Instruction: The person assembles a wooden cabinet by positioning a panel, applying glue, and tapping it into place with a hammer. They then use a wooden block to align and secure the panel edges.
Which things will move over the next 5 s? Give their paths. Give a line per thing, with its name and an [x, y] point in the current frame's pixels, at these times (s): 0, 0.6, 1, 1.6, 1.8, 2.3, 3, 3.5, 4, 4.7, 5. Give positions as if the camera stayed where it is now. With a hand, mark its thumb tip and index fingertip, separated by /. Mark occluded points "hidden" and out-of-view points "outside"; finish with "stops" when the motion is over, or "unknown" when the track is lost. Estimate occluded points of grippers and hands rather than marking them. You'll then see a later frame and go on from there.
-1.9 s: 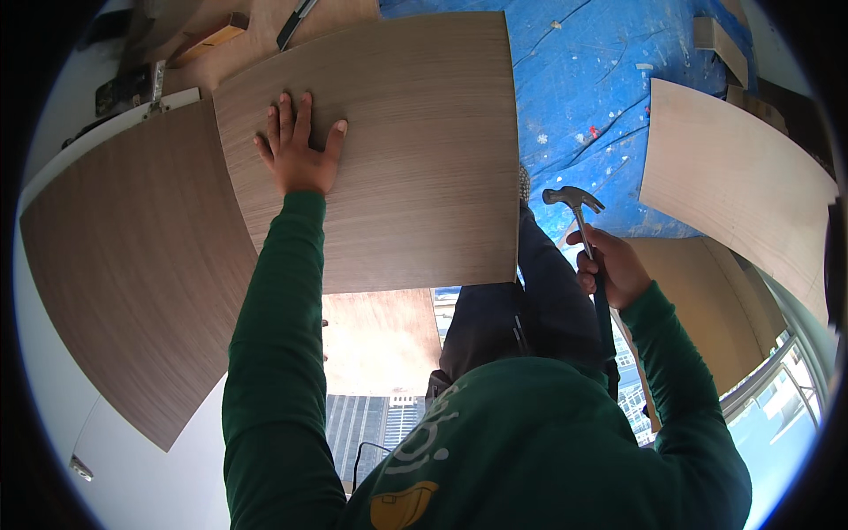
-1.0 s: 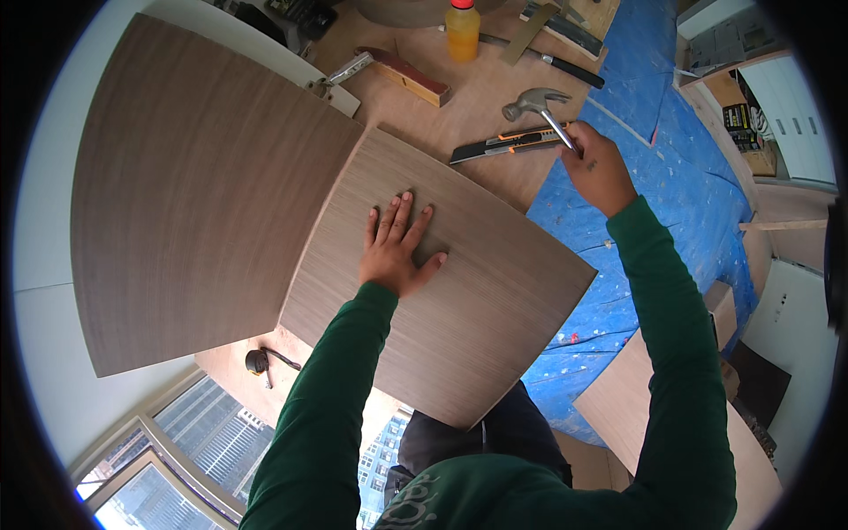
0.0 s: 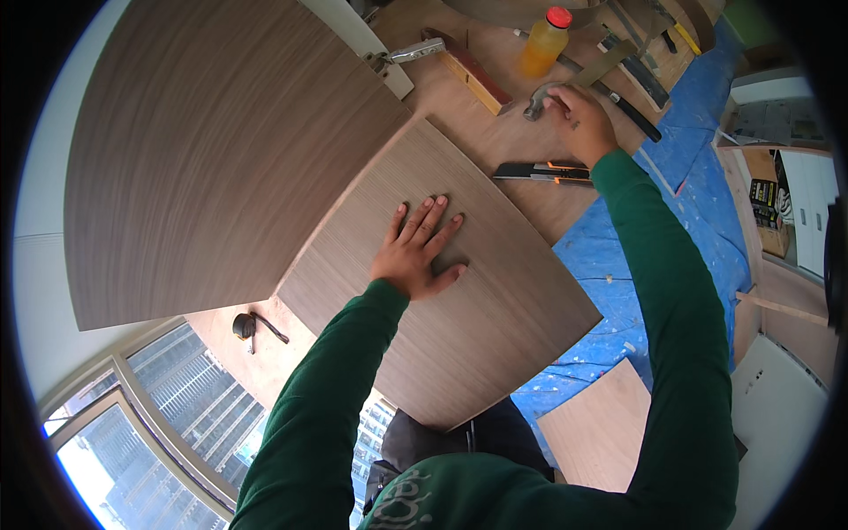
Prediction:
claw hammer with blue grip: [572, 122] [606, 129] [606, 129] [606, 129] [606, 129] hidden hidden hidden hidden hidden hidden
wooden hand plane: [468, 70] [463, 75] [456, 83] [550, 233] [624, 312] [609, 381] [616, 311] [594, 326] [583, 346] [493, 409] [438, 440]
right hand: [546, 99]/[549, 93] [470, 98]/[488, 87] [458, 101]/[480, 93] [586, 256]/[549, 251] [614, 334]/[601, 303] [587, 380]/[591, 374] [609, 299]/[613, 302] [600, 309]/[608, 314] [565, 335]/[573, 343] [458, 410]/[484, 411] [407, 450]/[432, 446]

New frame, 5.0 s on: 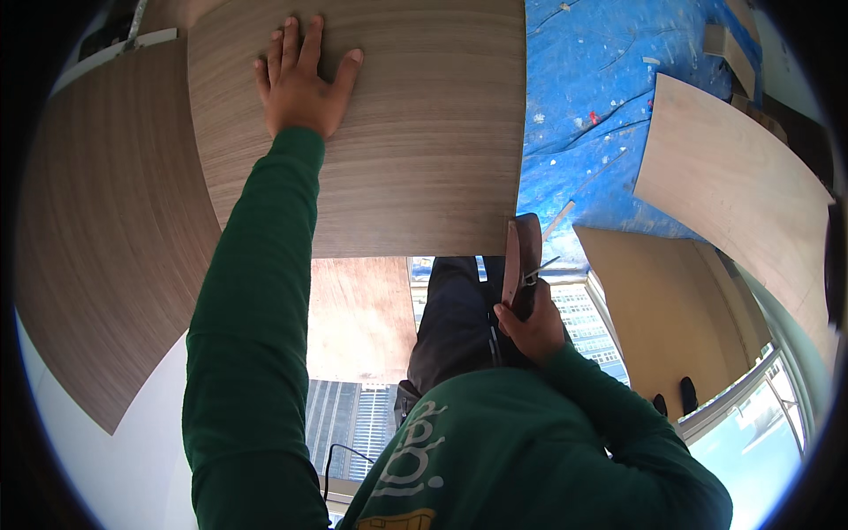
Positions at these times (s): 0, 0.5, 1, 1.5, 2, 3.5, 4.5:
wooden hand plane: [521, 268] [605, 76] outside outside outside [577, 141] outside
right hand: [500, 309]/[527, 283] [597, 92]/[586, 91] outside outside [505, 5]/[538, 15] [558, 156]/[572, 164] outside

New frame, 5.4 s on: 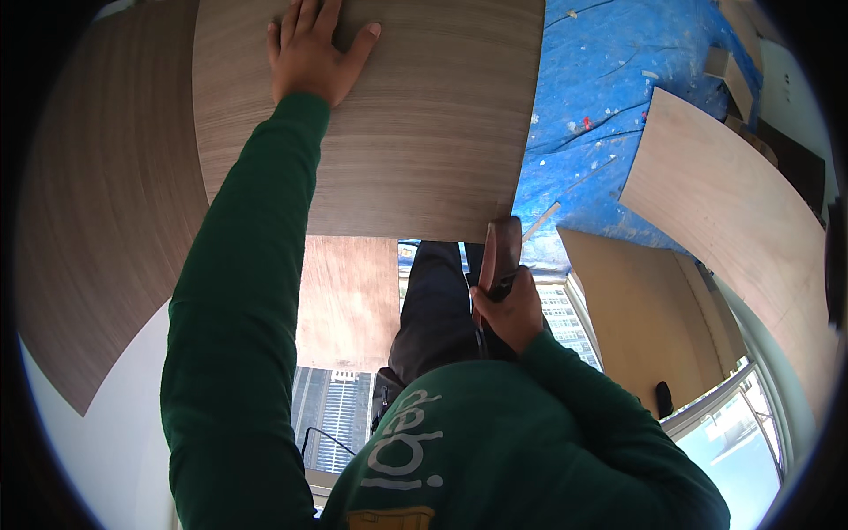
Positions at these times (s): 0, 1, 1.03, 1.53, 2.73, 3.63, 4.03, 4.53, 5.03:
wooden hand plane: [498, 265] [573, 243] [573, 239] [574, 241] [566, 239] [556, 225] [558, 236] [574, 233] [596, 193]
left hand: [372, 27]/outside [491, 253]/[498, 249] [491, 251]/[499, 248] [493, 248]/[497, 247] [559, 299]/[521, 237] [549, 289]/[519, 236] [546, 291]/[555, 263] [567, 301]/[571, 266] [513, 252]/[489, 183]
right hand: [479, 289]/[507, 277] [556, 259]/[561, 251] [556, 259]/[560, 250] [559, 259]/[562, 252] [577, 261]/[559, 251] [598, 252]/[594, 254] [687, 199]/[690, 192] [586, 262]/[581, 241] [579, 212]/[576, 219]

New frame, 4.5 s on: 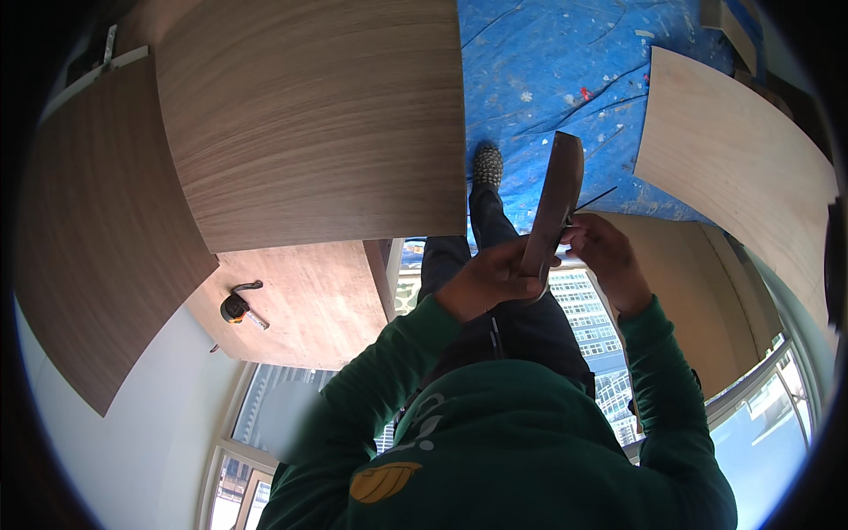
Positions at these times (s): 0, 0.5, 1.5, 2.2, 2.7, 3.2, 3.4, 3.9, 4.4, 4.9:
wooden hand plane: [553, 212] [567, 162] outside outside [471, 63] [492, 270] [526, 194] outside outside outside
left hand: [541, 291]/[555, 250] [471, 241]/[431, 171] [300, 110]/[267, 86] [300, 105]/[261, 81] stops
right hand: [572, 244]/[567, 221] [545, 187]/[549, 196] outside outside [443, 97]/[487, 100] [469, 297]/[494, 290] [510, 222]/[515, 208] outside outside outside

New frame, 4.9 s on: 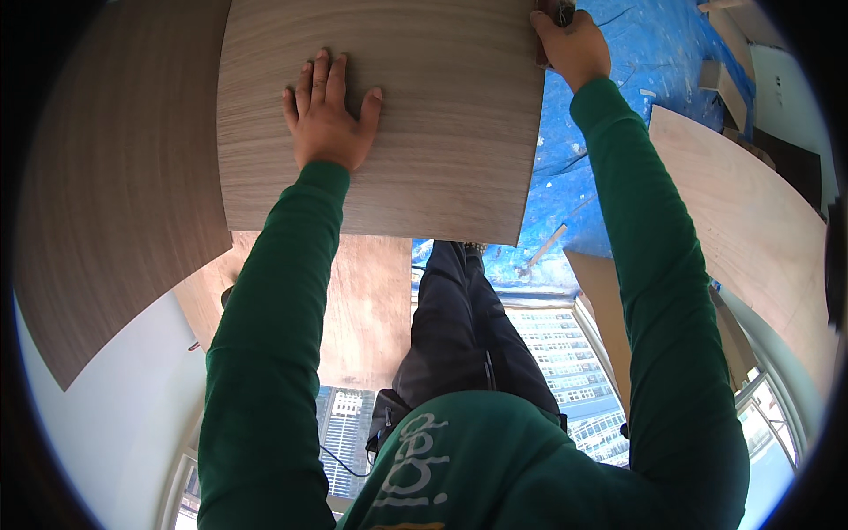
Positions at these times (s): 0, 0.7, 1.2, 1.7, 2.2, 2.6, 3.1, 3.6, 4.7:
wooden hand plane: [551, 13] [527, 279] outside outside outside [550, 67] [525, 288] [576, 44] [552, 9]
right hand: [535, 16]/[564, 24] [506, 296]/[528, 287] outside/[571, 11] outside outside [531, 79]/[557, 88] [508, 299]/[528, 289] [562, 43]/[577, 57] [531, 14]/[558, 27]

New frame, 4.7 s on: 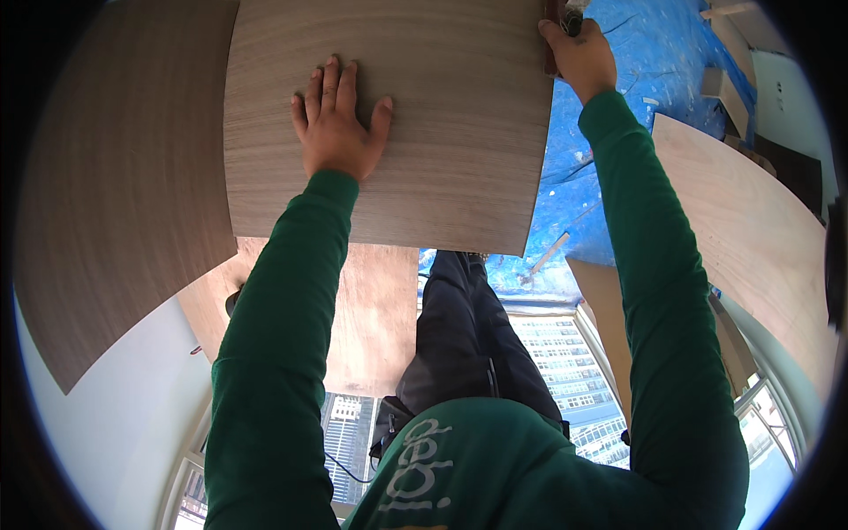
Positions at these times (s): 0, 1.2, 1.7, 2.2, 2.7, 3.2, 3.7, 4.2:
wooden hand plane: [560, 20] [582, 21] outside [560, 10] [536, 223] [603, 189] [576, 5] outside
right hand: [540, 25]/[566, 38] [571, 16]/[577, 24] outside [550, 8]/[566, 11] [510, 248]/[559, 222] [603, 197]/[595, 188] outside/[574, 5] outside

